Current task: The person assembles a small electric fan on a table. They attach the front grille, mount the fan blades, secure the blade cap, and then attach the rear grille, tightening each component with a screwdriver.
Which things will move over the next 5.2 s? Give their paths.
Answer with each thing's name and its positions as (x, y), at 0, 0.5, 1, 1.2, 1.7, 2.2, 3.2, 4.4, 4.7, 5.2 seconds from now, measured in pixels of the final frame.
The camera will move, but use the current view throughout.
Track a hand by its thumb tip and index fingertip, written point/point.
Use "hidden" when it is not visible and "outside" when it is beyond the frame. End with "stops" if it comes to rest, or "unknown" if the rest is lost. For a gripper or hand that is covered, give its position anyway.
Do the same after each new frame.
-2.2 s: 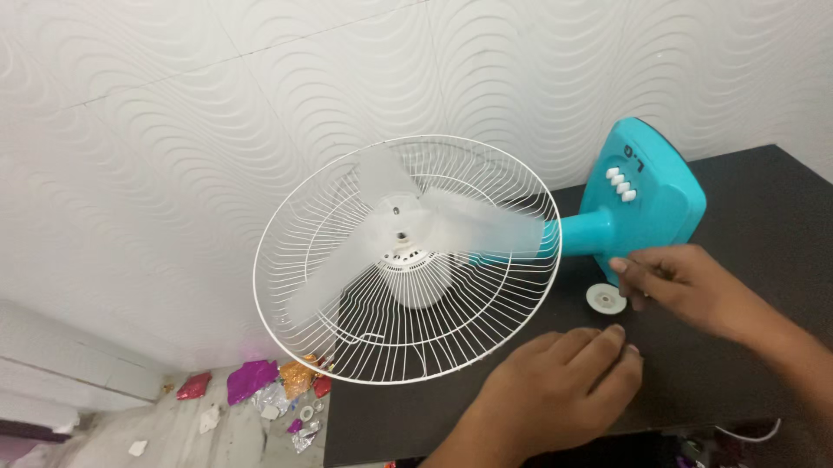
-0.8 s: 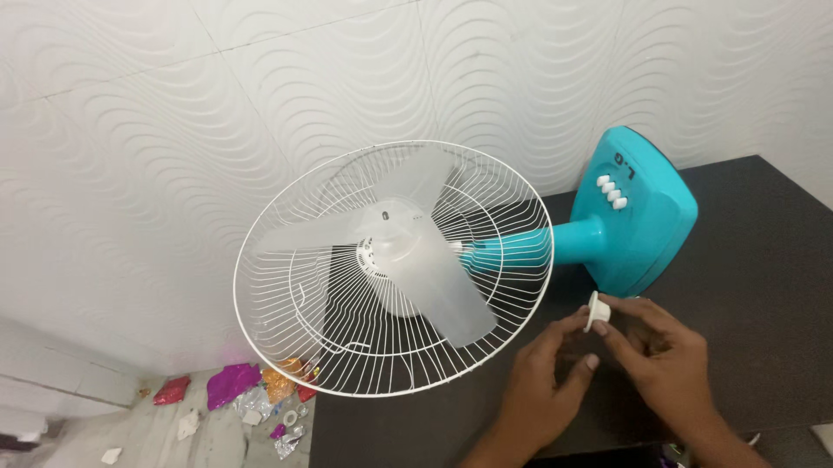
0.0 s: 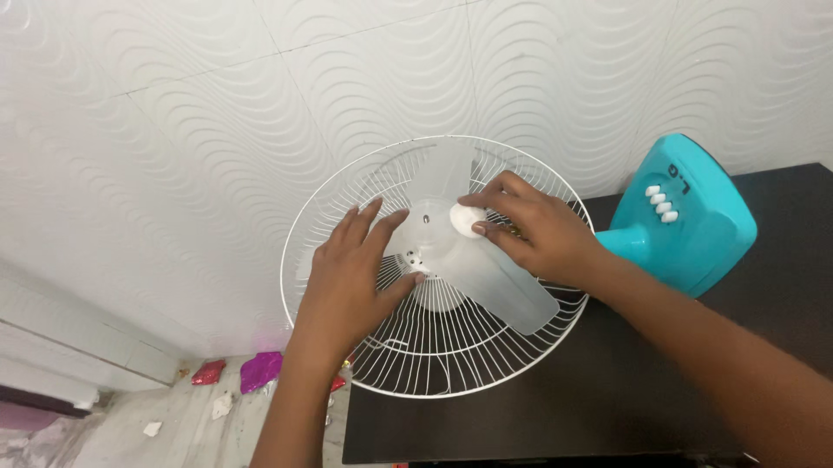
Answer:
round white blade cap: (467, 218) (448, 194) (428, 219) (433, 222) (425, 208) stops
small yellow-handled screwdriver: (501, 225) (478, 163) (458, 216) (459, 221) (449, 196) (451, 192) (433, 188) (435, 197) (447, 190) (446, 187)
left hand: (422, 276)/(406, 211) (377, 263)/(413, 219) (390, 258)/(410, 219) (392, 257)/(411, 219) (376, 256)/(401, 219) (376, 255)/(400, 223) (378, 252)/(401, 225) (378, 255)/(401, 227) (378, 253)/(401, 224) (410, 228)/(402, 221)
right hand: (478, 233)/(461, 204) (448, 180)/(454, 194) (435, 225)/(427, 209) (438, 238)/(427, 217) (432, 214)/(417, 197) (439, 213)/(412, 205) (420, 225)/(430, 201) (414, 231)/(456, 203) (414, 212)/(442, 199) (428, 237)/(436, 206)

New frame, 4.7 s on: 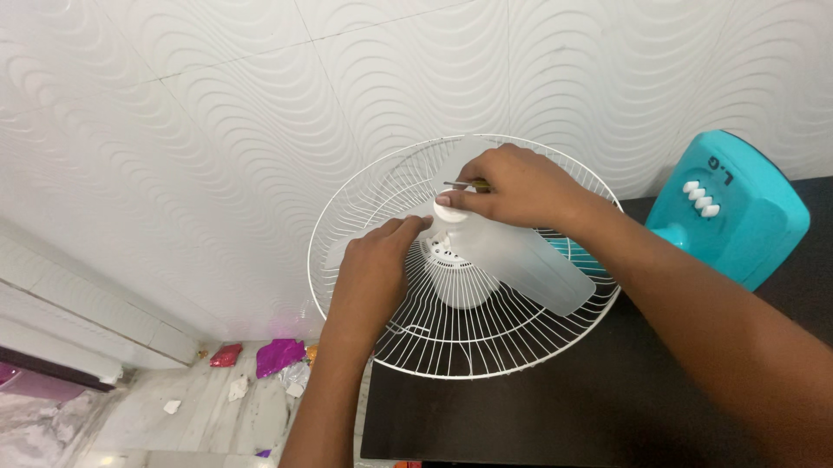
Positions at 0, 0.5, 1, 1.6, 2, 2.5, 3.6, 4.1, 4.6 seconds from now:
left hand: (400, 247)/(425, 217) (434, 223)/(425, 215) (431, 216)/(430, 193) (427, 217)/(431, 174) stops
right hand: (439, 206)/(466, 193) (450, 231)/(459, 200) (452, 234)/(457, 198) (457, 239)/(478, 203) (455, 241)/(469, 200) (454, 240)/(472, 198) (456, 240)/(481, 193) (452, 240)/(471, 185) (443, 220)/(456, 197)

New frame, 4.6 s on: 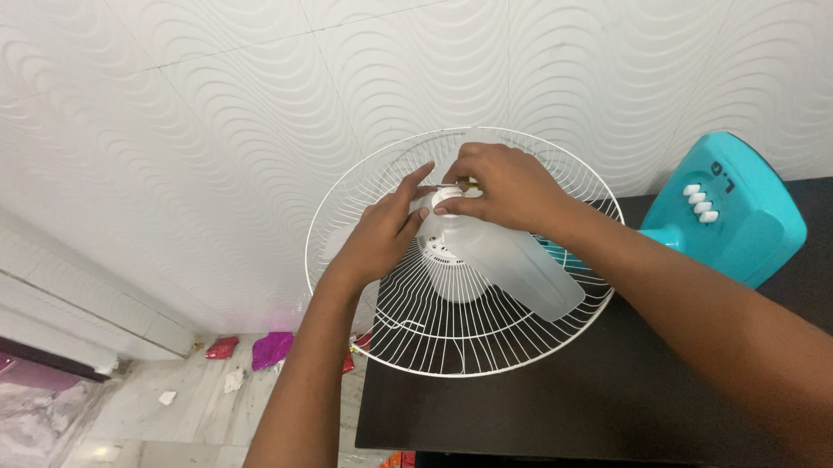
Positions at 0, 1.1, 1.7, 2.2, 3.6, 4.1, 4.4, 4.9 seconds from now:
round white blade cap: (448, 200) (451, 203) (448, 202) (450, 205) (450, 208) (456, 216) stops
small yellow-handled screwdriver: (465, 185) (471, 184) (457, 181) (466, 183) (474, 192) (481, 201) (482, 214) (487, 216)
left hand: (427, 212)/(431, 162) (427, 213)/(427, 160) (427, 214)/(427, 161) (425, 210)/(426, 173) (427, 219)/(440, 195) (432, 225)/(437, 206) (433, 224)/(444, 200) (442, 229)/(449, 200)
right hand: (443, 215)/(457, 193) (458, 216)/(436, 191) (452, 211)/(464, 188) (458, 212)/(436, 203) (436, 220)/(446, 172) (443, 233)/(464, 198) (457, 229)/(452, 210) (445, 230)/(452, 205)

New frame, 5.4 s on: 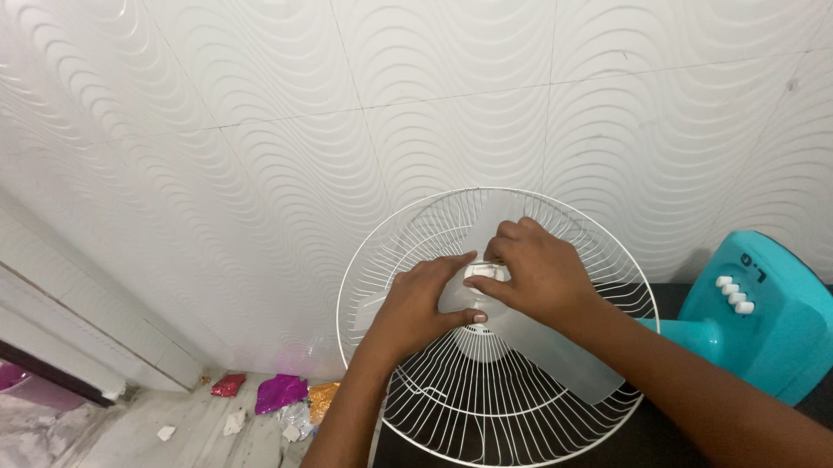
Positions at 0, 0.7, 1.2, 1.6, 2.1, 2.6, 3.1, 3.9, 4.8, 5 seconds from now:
teal table fan with white wire grille: (504, 325) (504, 325) (504, 325) (504, 325) (504, 325) (504, 325) (504, 325) (513, 308) (541, 331) (553, 329)
small yellow-handled screwdriver: (493, 264) (489, 268) (493, 279) (479, 277) (482, 274) (527, 275) outside outside outside outside
small white locking knob: (776, 432) (776, 432) (776, 432) (776, 432) (776, 432) (776, 432) (776, 432) outside outside outside
left hand: (488, 323)/(472, 255) (485, 323)/(471, 259) (481, 322)/(473, 260) (483, 321)/(471, 258) (482, 318)/(471, 257) (476, 312)/(463, 247) outside (413, 403)/(345, 371) (332, 352)/(352, 316) (355, 388)/(382, 339)
right hand: (472, 285)/(496, 263) (473, 287)/(487, 261) (474, 292)/(482, 271) (471, 286)/(494, 266) (475, 284)/(483, 263) (506, 288)/(494, 254) outside/(779, 457) (823, 298)/(791, 289) outside/(817, 409) outside/(819, 420)

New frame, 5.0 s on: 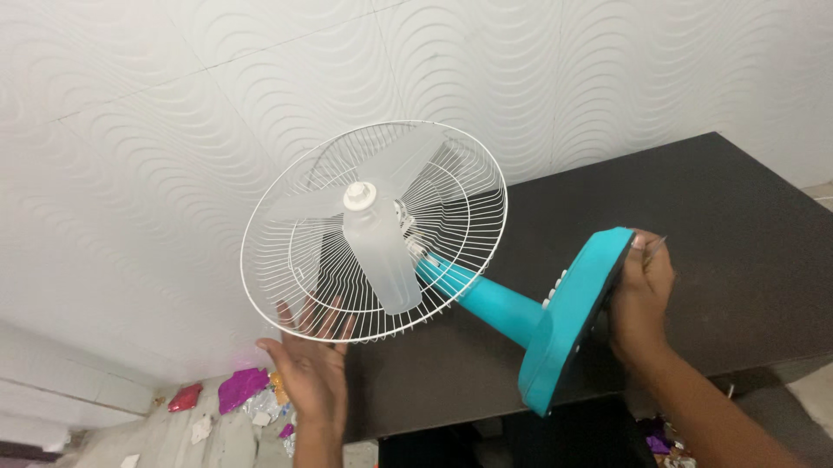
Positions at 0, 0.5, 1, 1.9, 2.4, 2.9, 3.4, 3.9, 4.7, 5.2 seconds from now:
teal table fan with white wire grille: (407, 237) (411, 250) (436, 229) (492, 214) (490, 192) (469, 199) (480, 191) (508, 211) (504, 216) (502, 216)
small yellow-handled screwdriver: (657, 243) (625, 289) (591, 336) (535, 296) (452, 265) (430, 251) (426, 232) (430, 316) (486, 317) (477, 300)
small white locking knob: (625, 248) (625, 300) (579, 318) (530, 277) (442, 248) (421, 235) (418, 221) (423, 289) (461, 297) (457, 286)
left hand: (254, 341)/(284, 299) (547, 392)/(501, 357) (312, 431)/(334, 397) (252, 340)/(325, 326) (315, 279)/(332, 270) (361, 343)/(343, 327) (431, 275)/(420, 248) (437, 277)/(427, 255) (442, 275)/(431, 257) (446, 274)/(429, 262)
right hand: (639, 239)/(619, 243) (626, 308)/(605, 308) (571, 323)/(569, 315) (504, 290)/(536, 272) (442, 259)/(444, 237) (403, 249)/(426, 225) (416, 235)/(429, 210) (412, 300)/(422, 278) (467, 309)/(462, 280) (486, 285)/(471, 264)

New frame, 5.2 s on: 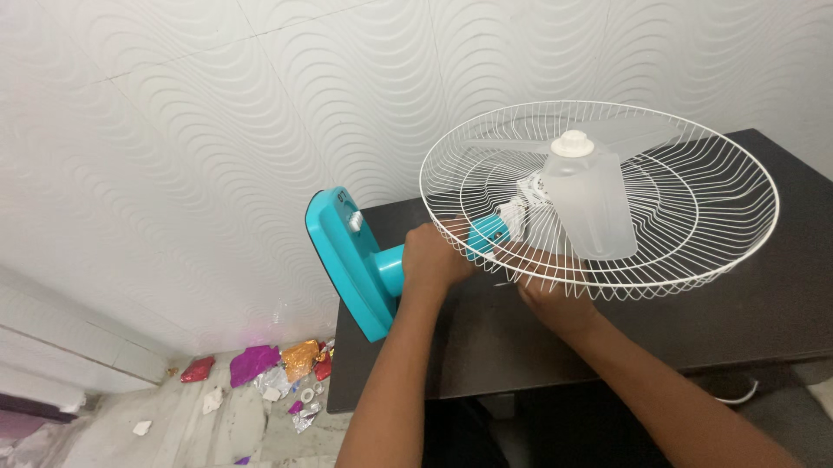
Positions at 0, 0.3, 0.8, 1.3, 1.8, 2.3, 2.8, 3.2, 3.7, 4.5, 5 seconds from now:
small yellow-handled screwdriver: (513, 281) hidden hidden hidden hidden hidden (506, 268) (509, 266) (520, 285) (509, 253) hidden
small white locking knob: (493, 265) (500, 248) (493, 246) (493, 246) (502, 254) (494, 244) (495, 245) (497, 240) (498, 238) (495, 242) (500, 245)
left hand: (481, 254)/(464, 240) (474, 257)/(465, 227) (481, 254)/(466, 223) (480, 259)/(468, 229) (475, 252)/(469, 226) (477, 258)/(468, 230) (475, 256)/(470, 228) (476, 257)/(466, 234) stops
right hand: (521, 267)/(510, 244) (509, 261)/(505, 238) (500, 268)/(508, 239) (493, 246)/(502, 239) (510, 260)/(512, 244) (492, 264)/(521, 241) (494, 263)/(524, 231) (493, 254)/(523, 235) (511, 235)/(501, 255) (493, 257)/(522, 246) (485, 268)/(502, 245)

